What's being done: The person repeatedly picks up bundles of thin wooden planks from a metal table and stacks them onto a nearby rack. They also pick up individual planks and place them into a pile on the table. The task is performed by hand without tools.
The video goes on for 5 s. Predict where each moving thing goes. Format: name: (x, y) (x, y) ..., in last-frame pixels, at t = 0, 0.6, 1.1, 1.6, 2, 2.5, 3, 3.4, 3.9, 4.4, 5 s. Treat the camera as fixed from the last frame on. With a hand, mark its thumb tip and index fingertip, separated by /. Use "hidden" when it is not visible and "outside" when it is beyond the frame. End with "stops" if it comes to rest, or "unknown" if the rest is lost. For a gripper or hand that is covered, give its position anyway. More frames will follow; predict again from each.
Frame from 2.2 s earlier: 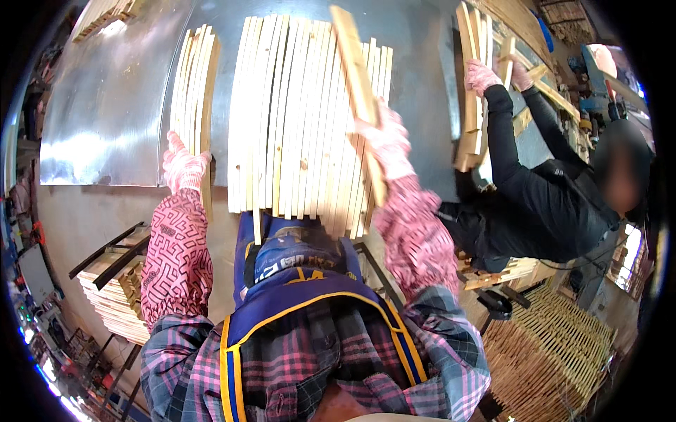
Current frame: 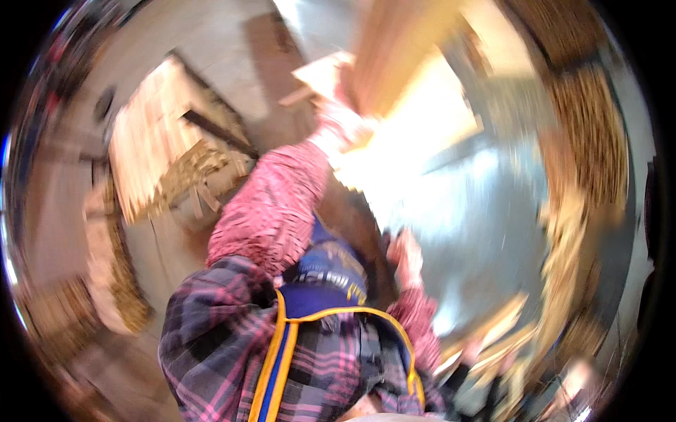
small bundle of wooden planks: (391, 53) (208, 115) (187, 168) hidden hidden hidden hidden hidden hidden hidden hidden
bundle of pale wooden planks: hidden hidden hidden hidden (415, 283) (384, 240) (378, 219) (361, 202) (368, 216) (396, 240) (389, 166)
left hand: (381, 123)/(357, 78) (220, 169)/(191, 151) (189, 188)/(160, 195) (150, 150)/(136, 145) (227, 67)/(220, 43) (267, 155)/(290, 132) (344, 223)/(367, 188) (333, 195)/(342, 196) (337, 195)/(338, 192) (358, 253)/(387, 223) (362, 188)/(378, 174)
right hand: (394, 244)/(396, 244) (375, 241)/(377, 234) (390, 245)/(396, 241) (278, 219)/(293, 218) (332, 242)/(357, 257) (352, 268)/(359, 288) (303, 216)/(314, 218) (303, 216)/(303, 215) (260, 234)/(264, 222) (270, 259)/(280, 258) (313, 271)/(322, 264)

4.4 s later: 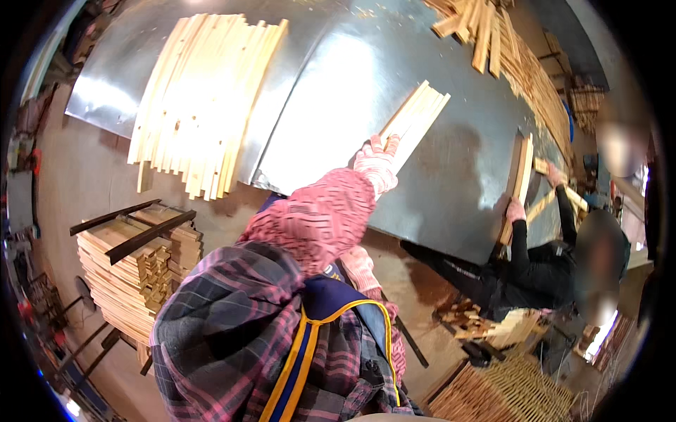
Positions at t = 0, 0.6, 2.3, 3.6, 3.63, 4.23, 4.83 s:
wide batch of pale wooden planks: (199, 103) (199, 103) (306, 123) (115, 55) (111, 55) (144, 46) (95, 62)
bundle of pale wooden planks: (401, 137) (332, 90) hidden hidden hidden hidden hidden
left hand: (384, 174)/(380, 131) (332, 126)/(331, 104) (272, 99)/(254, 81) (89, 108)/(105, 81) (82, 103)/(100, 76) (131, 39)/(141, 28) (84, 68)/(83, 82)
right hand: (333, 248)/(337, 238) (368, 220)/(368, 208) (395, 140)/(393, 134) outside outside (286, 26)/(282, 26) (267, 27)/(262, 37)

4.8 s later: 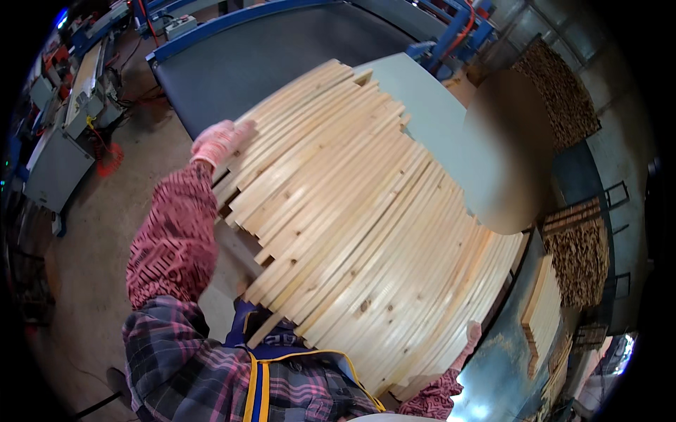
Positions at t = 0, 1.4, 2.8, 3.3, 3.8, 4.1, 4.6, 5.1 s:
wide batch of pale wooden planks: (386, 274) (275, 108) (386, 51) hidden hidden hidden hidden hidden
medium batch of wooden planks: (301, 137) (229, 35) (346, 21) hidden hidden hidden hidden hidden
narrow stack of wooden planks: hidden (346, 168) (360, 154) (360, 154) hidden hidden hidden hidden
left hand: (251, 123)/(229, 129) (281, 180)/(300, 146) (284, 244)/(319, 223) (282, 231)/(287, 236) (392, 325)/(409, 319) (410, 298)/(420, 286) (435, 336)/(445, 318) (435, 393)/(449, 385)
right hand: (482, 329)/(460, 311) (347, 176)/(379, 160) (293, 312)/(309, 318) (269, 341)/(275, 346) (309, 372)/(306, 375) (338, 386)/(336, 388) outside outside

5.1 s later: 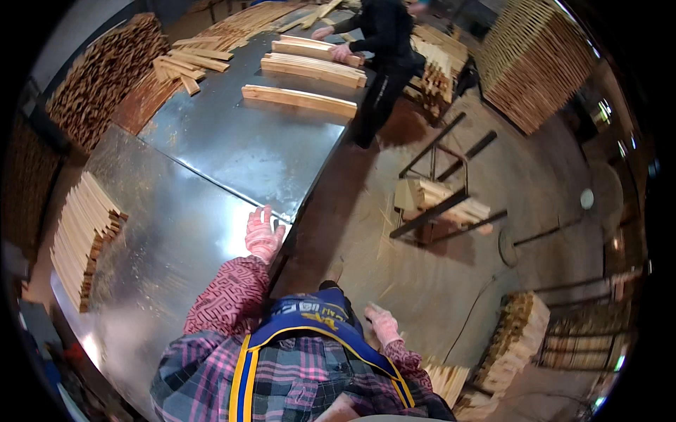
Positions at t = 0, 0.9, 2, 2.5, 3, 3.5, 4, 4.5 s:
thin bundle of wooden planks: (300, 100) (303, 87) (312, 163) (344, 270) (270, 252) (265, 251) (409, 393) (432, 385)
bundle of knotty wooden planks: (314, 70) (314, 70) (333, 104) (309, 207) (263, 226) (246, 207) (221, 160) (238, 118)
left hand: (283, 230)/(267, 209) (323, 147)/(291, 168) (325, 225)/(300, 230) (309, 253)/(287, 257) (296, 252)/(265, 279) (278, 227)/(265, 251) (370, 336)/(376, 365) (405, 346)/(421, 352)
right hand: (366, 318)/(366, 309) (404, 187)/(402, 182) (348, 120)/(321, 148) (303, 170)/(289, 205) (278, 241)/(266, 216) (280, 220)/(270, 193) (211, 165)/(212, 141) (229, 93)/(228, 68)

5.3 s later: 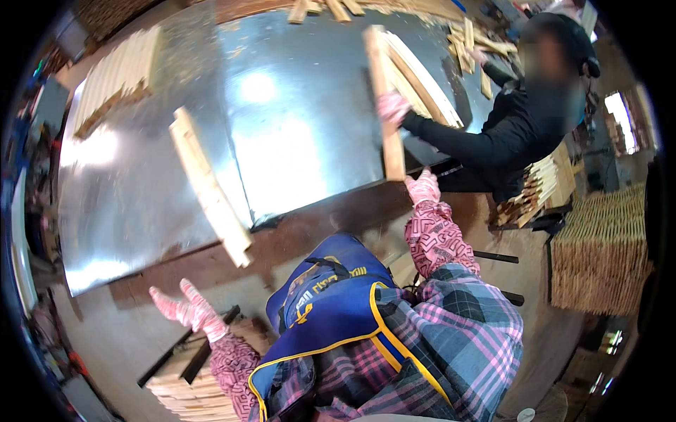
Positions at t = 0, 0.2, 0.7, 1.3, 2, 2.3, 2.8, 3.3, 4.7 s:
single thin wooden plank: (384, 100) (384, 100) (374, 85) (325, 67) (347, 104) (345, 109) (102, 158) (75, 249) hidden
thick bundle of wooden planks: (423, 84) (423, 84) (405, 90) (335, 132) (359, 165) (346, 157) (328, 147) (221, 167) (221, 162)
left hand: (182, 282)/(153, 287) (295, 209)/(273, 193) (333, 180)/(306, 159) (298, 195)/(294, 165) (320, 191)/(300, 164) (314, 203)/(295, 179) (148, 221)/(132, 203) (180, 235)/(161, 225) (111, 335)/(98, 348)
right hand: (406, 179)/(429, 168) (427, 183)/(451, 172) (413, 126)/(437, 115) (333, 202)/(354, 190) (373, 151)/(366, 149) (350, 160)/(369, 156) (314, 152)/(354, 113) (264, 174)/(266, 166) (230, 196)/(255, 171)

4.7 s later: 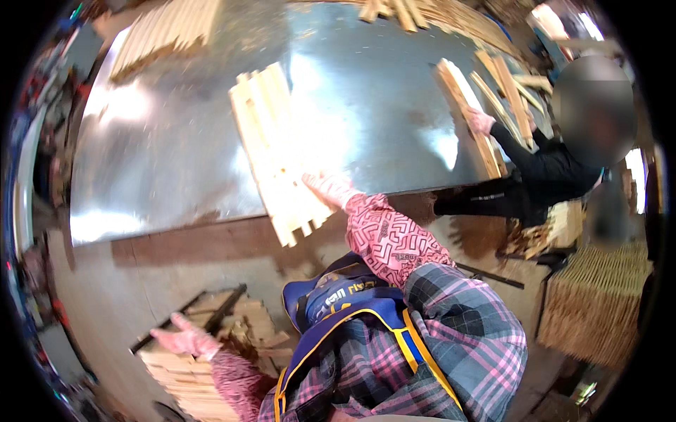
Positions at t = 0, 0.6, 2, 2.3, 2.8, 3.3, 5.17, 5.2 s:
bundle of knotty wooden planks: (264, 158) (242, 160) (273, 154) stops
thick bundle of wooden planks: (293, 148) (265, 158) (288, 151) stops
bundle of light wooden planks: (470, 116) (476, 87) (404, 118) (400, 109) (391, 123) (370, 112) hidden hidden
slim bundle of wooden planks: hidden hidden hidden hidden hidden (468, 72) (425, 97) (420, 101)
left hand: (174, 311)/(156, 326) (291, 210)/(261, 184) (396, 142)/(359, 135) (401, 154)/(362, 139) (358, 146)/(343, 144) (379, 163)/(356, 157) (419, 121)/(399, 115) (415, 125)/(394, 118)
right hand: (308, 176)/(323, 156) (458, 131)/(469, 111) (398, 127)/(397, 129) (390, 133)/(400, 115) (389, 138)/(386, 137) (367, 131)/(366, 129) (420, 142)/(414, 148) (410, 148)/(410, 156)

